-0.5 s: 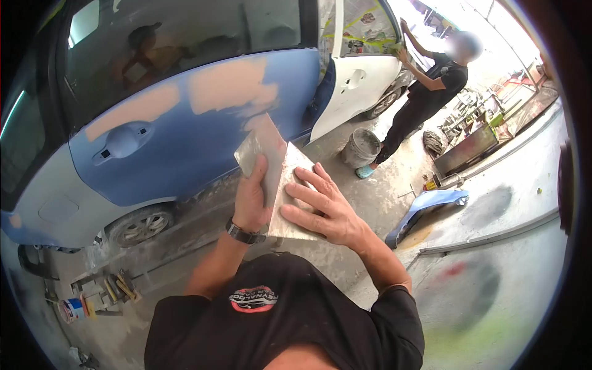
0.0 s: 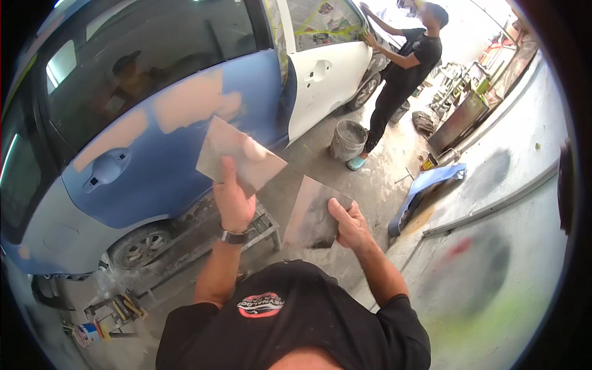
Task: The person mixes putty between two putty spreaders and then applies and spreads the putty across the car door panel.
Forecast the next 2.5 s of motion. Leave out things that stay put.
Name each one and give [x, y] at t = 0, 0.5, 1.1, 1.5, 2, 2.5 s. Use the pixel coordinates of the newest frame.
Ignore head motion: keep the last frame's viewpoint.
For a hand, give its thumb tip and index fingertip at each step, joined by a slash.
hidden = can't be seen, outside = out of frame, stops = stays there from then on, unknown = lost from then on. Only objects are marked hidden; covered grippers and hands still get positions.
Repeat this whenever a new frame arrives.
metal putty spreader with pink putty: [239, 156] [293, 180] [290, 196] [230, 172] [179, 188] [161, 171]
metal putty spreader: [316, 214] [342, 191] [337, 176] [285, 218] [243, 188] [209, 166]
left hand: [225, 161]/[233, 148] [288, 181]/[292, 174] [284, 191]/[291, 195] [222, 171]/[236, 167] [171, 190]/[179, 181] [159, 175]/[164, 168]
right hand: [327, 203]/[318, 198] [353, 199]/[348, 184] [338, 194]/[327, 178] [300, 230]/[280, 218] [266, 203]/[240, 183] [217, 184]/[196, 167]

